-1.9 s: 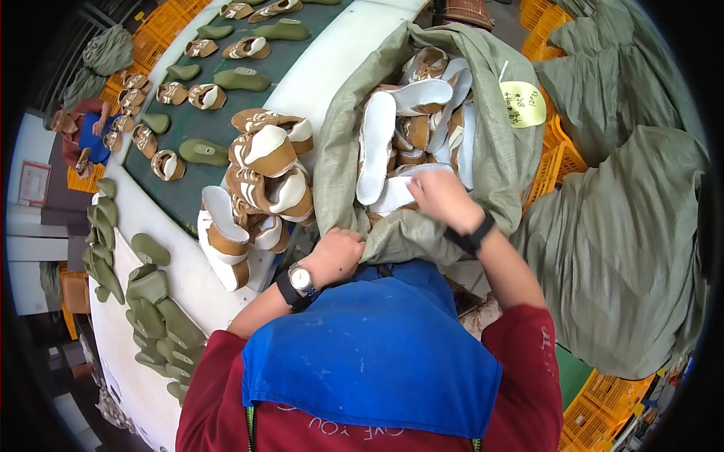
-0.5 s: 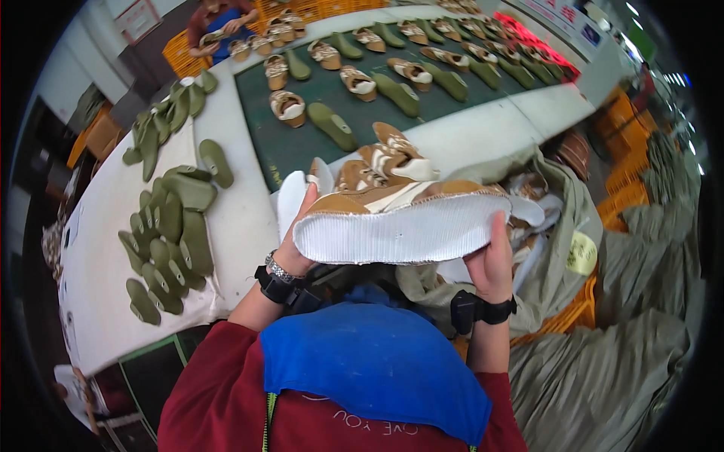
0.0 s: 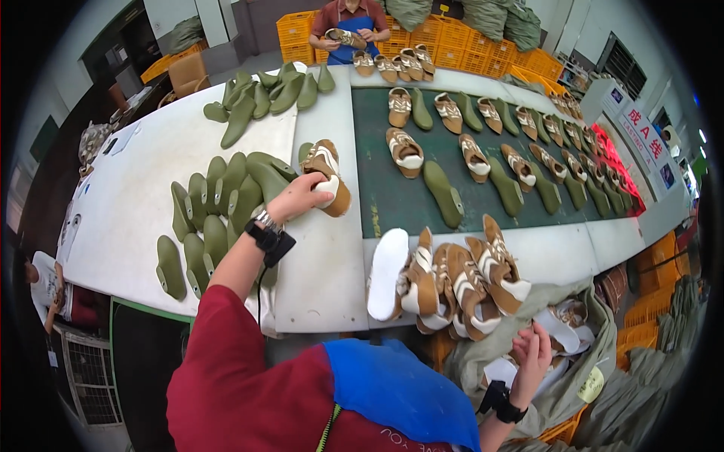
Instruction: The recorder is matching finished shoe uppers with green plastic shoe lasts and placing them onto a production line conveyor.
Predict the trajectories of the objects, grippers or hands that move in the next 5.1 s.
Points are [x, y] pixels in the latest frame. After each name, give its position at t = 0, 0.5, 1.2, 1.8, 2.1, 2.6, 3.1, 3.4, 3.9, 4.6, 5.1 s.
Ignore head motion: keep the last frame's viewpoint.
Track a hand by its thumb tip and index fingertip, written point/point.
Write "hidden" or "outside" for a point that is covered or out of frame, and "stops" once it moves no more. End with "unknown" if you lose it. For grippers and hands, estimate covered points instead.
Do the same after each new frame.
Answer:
brown and white shoe upper: [326, 177] [314, 117] [314, 117] [314, 117] [314, 117] [314, 117] [314, 117] [314, 117] hidden hidden hidden
green plastic shoe last: [305, 155] [323, 186] [380, 187] [371, 192] [392, 194] stops
brown and white shoe upper: [421, 277] [421, 277] [421, 277] [421, 277] [425, 271] [500, 266] [486, 269] [473, 275] [460, 245] [452, 248] [389, 217]
left hand: [332, 194]/[330, 187] [323, 155]/[316, 145] [386, 198]/[382, 191] [374, 216]/[373, 190] [389, 297]/[400, 278] [442, 260]/[451, 219] [460, 272]/[479, 250] [450, 269]/[460, 250] [435, 288]/[439, 257] [424, 313]/[444, 272] [373, 266]/[366, 238]
right hand: [536, 336]/[535, 324] [516, 344]/[517, 337] [500, 362]/[502, 354] [465, 323]/[474, 313] [408, 306]/[430, 276] [472, 310]/[502, 279] [475, 300]/[503, 276] [477, 293]/[494, 272] [461, 279]/[480, 259] [459, 261]/[466, 242] [553, 415]/[527, 428]

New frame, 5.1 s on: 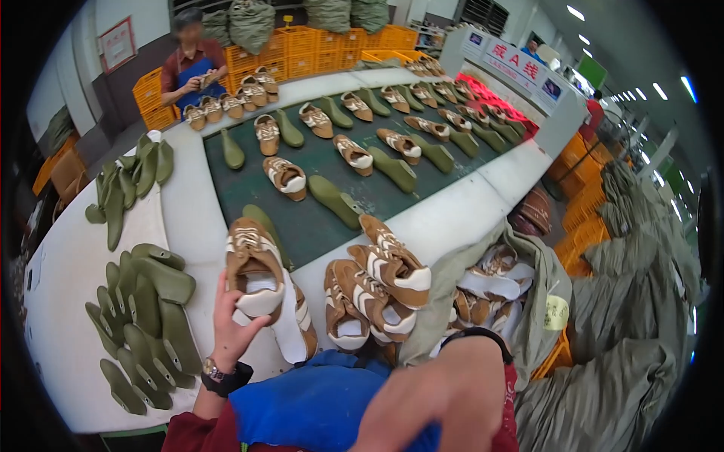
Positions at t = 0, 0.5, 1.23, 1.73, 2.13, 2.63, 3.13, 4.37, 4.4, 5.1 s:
brown and white shoe upper: [255, 269] [233, 264] [230, 192] [254, 186] stops
brown and white shoe upper: hidden hidden hidden hidden [471, 351] [471, 351] [464, 347] [194, 209] [185, 202] [175, 202]
left hand: [264, 319]/[245, 296] [239, 290]/[220, 270] [237, 224]/[233, 211] [237, 263]/[237, 250] [377, 344]/[396, 329] [389, 375]/[396, 366] [393, 374]/[395, 368] [189, 228]/[172, 218] [185, 222]/[166, 212] [352, 315]/[355, 297]
right hand: outside outside [419, 374]/[416, 372] [426, 352]/[423, 343] unknown

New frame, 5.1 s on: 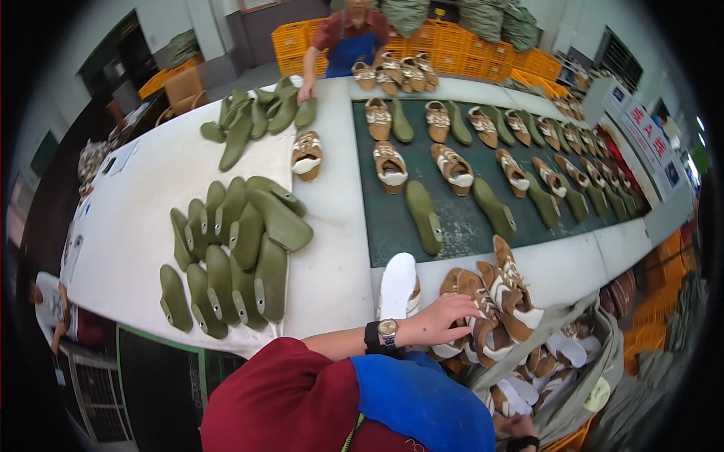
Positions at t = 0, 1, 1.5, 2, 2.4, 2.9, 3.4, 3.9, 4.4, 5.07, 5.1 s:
brown and white shoe upper: [515, 401] [520, 325] [500, 315] [485, 316] [462, 268] [360, 192] [339, 142] stops
brown and white shoe upper: hidden hidden hidden hidden hidden hidden [505, 402] [502, 396] [546, 383] [532, 349] [528, 347]
left hand: [467, 329]/[477, 314] [493, 297]/[493, 277] [459, 268]/[478, 293] [443, 262]/[461, 281] [431, 265]/[440, 270] [360, 226]/[352, 216] [387, 226]/[386, 213] [443, 321]/[454, 311] [465, 351]/[476, 342] [494, 302]/[501, 297] [487, 296]/[496, 292]
right hand: [507, 427]/[511, 422] [577, 365]/[576, 347] [582, 339]/[576, 329] [568, 338]/[553, 335] [547, 332]/[543, 319] [545, 341]/[543, 333] [522, 401]/[537, 395] [486, 412]/[516, 396] [527, 400]/[537, 398] [546, 405]/[572, 360] [559, 406]/[583, 358]

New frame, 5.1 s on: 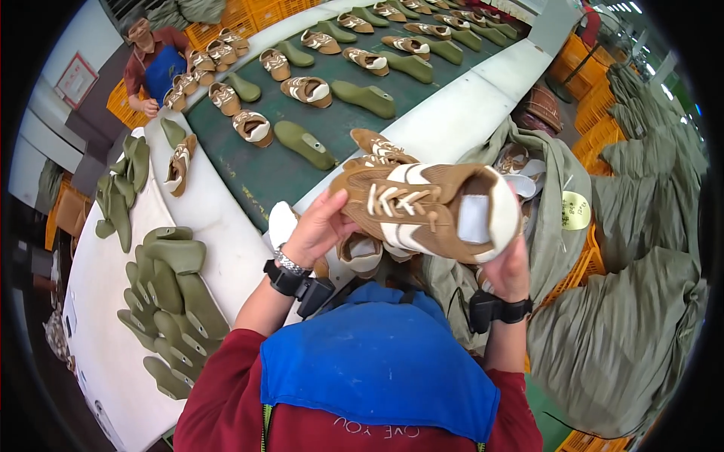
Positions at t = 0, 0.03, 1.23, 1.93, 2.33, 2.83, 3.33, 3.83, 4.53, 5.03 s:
brown and white shoe upper: [428, 209] [418, 210] [181, 180] [151, 215] stops
brown and white shoe upper: [284, 226] [284, 226] [284, 226] [284, 226] [284, 226] [284, 226] [284, 226] [292, 249] [305, 211] [286, 238]
green plastic shoe last: [175, 254] [175, 254] [175, 254] [170, 246] [184, 251] [238, 181] [254, 171] stops
left hand: [347, 192]/[363, 181] [337, 191]/[354, 181] [164, 195]/[166, 201] [229, 314]/[209, 301] [220, 315]/[206, 306] unknown
right hand: [491, 258]/[497, 191] [505, 252]/[508, 180] [337, 273]/[328, 247] [190, 255]/[174, 242] [210, 275]/[189, 246] [241, 183]/[247, 177] [222, 165]/[222, 154] [220, 250]/[213, 235] [336, 294]/[342, 282] [346, 293]/[335, 283]

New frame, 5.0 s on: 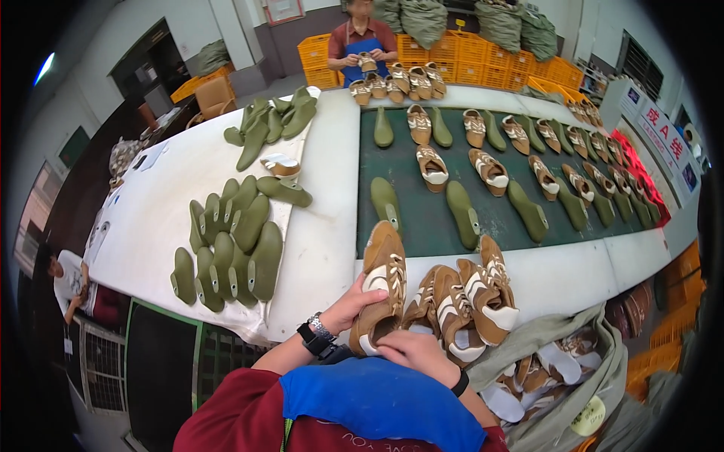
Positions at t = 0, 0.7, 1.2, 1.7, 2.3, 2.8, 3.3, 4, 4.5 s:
brown and white shoe upper: [379, 287] [396, 302] [398, 299] [390, 296] [351, 289] [337, 279] [349, 288] [361, 229] [367, 168]
left hand: [387, 292]/[389, 272] [409, 314]/[411, 286] [409, 311]/[414, 285] [399, 308]/[406, 283] [357, 299]/[371, 278] [336, 272]/[349, 258] [269, 283]/[256, 269] [265, 278]/[254, 270] [263, 279]/[252, 270]
right hand: [383, 354]/[382, 341] [414, 335]/[420, 300] [416, 334]/[422, 297] [405, 331]/[412, 296] [364, 326]/[371, 288] [354, 301]/[354, 271] [363, 296]/[360, 270] [358, 249]/[363, 241] [354, 195]/[351, 177]

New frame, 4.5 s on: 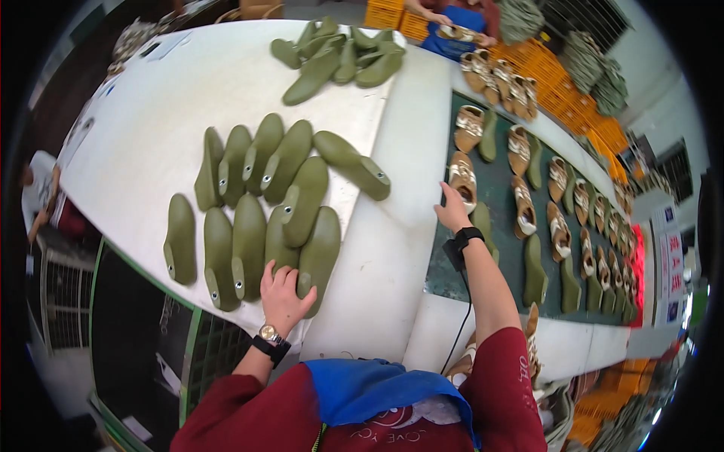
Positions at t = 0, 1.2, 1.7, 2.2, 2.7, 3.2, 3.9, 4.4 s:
green plastic shoe last: [353, 165] [353, 165] [353, 165] [353, 165] [338, 179] [396, 178] [415, 182] [413, 182]
three green plastic shoe lasts: [302, 238] [365, 279] [388, 280] [388, 280] [385, 289] stops
two green plastic shoe lasts: [234, 253] [234, 253] [238, 247] [269, 253] [315, 232] [350, 169] [383, 170] [383, 170]
left hand: [310, 289]/[296, 273] [340, 307]/[318, 276] [248, 270]/[222, 253] [278, 289]/[261, 282] [315, 270]/[300, 261] [359, 193]/[342, 185] [284, 170]/[263, 143] [233, 166]/[219, 153]
right hand: [438, 206]/[441, 183] [382, 323]/[408, 296] [397, 324]/[425, 297] [399, 323]/[424, 296] [364, 205]/[372, 183] [396, 206]/[410, 202] [405, 203]/[423, 199] [404, 201]/[424, 195]

